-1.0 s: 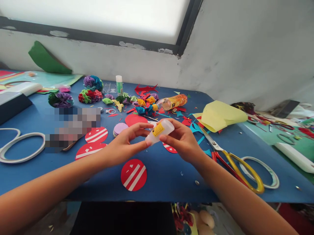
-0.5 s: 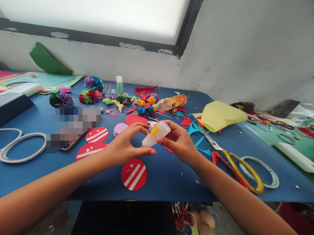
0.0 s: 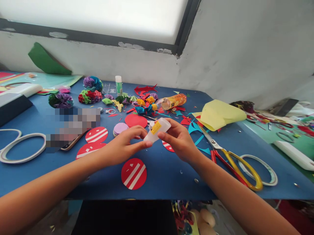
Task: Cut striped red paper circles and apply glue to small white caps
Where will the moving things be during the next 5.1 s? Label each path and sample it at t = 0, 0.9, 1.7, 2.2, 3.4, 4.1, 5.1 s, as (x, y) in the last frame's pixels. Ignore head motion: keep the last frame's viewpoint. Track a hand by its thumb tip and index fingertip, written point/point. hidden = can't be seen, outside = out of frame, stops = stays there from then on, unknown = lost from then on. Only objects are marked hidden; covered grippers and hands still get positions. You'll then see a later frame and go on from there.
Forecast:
small translucent glue bottle with yellow label: (157, 131) (159, 127) (163, 123) (159, 127) (160, 131) (161, 131) (171, 149)
white glue bottle nozzle cap: (146, 142) (150, 140) (150, 137) (152, 141) (154, 143) (155, 146) (151, 138)
left hand: (153, 143)/(149, 144) (151, 139)/(150, 147) (154, 142)/(155, 137) (155, 147)/(155, 143) (156, 150)/(157, 145) (156, 155)/(157, 145) (149, 145)/(154, 131)
right hand: (157, 135)/(157, 125) (161, 129)/(159, 114) (168, 120)/(164, 113) (163, 122)/(156, 122) (161, 124)/(150, 131) (165, 122)/(157, 123) (171, 153)/(154, 141)

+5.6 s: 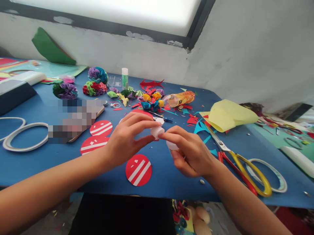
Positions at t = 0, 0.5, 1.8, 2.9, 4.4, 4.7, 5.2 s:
small translucent glue bottle with yellow label: (173, 145) (184, 151) (205, 147) (179, 155) (169, 136) (171, 133) (171, 133)
white glue bottle nozzle cap: (158, 132) (157, 131) (159, 131) (150, 120) (153, 136) (152, 132) (154, 132)
left hand: (157, 137)/(162, 126) (157, 136)/(161, 124) (157, 136)/(160, 126) (152, 125)/(152, 119) (152, 136)/(154, 132) (153, 133)/(152, 129) (157, 138)/(156, 130)
right hand: (174, 150)/(157, 138) (188, 135)/(171, 135) (196, 127)/(180, 121) (179, 142)/(164, 138) (174, 132)/(168, 116) (174, 152)/(171, 113) (176, 133)/(178, 108)

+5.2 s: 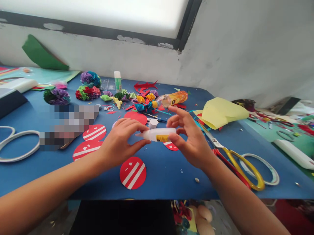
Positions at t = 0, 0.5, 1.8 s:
small translucent glue bottle with yellow label: (162, 134) (159, 135) (140, 105)
white glue bottle nozzle cap: (146, 134) (144, 134) (126, 113)
left hand: (149, 140)/(148, 132) (145, 136)/(145, 131) (129, 117)/(125, 111)
right hand: (166, 134)/(167, 109) (163, 127)/(163, 111) (186, 178)/(174, 168)

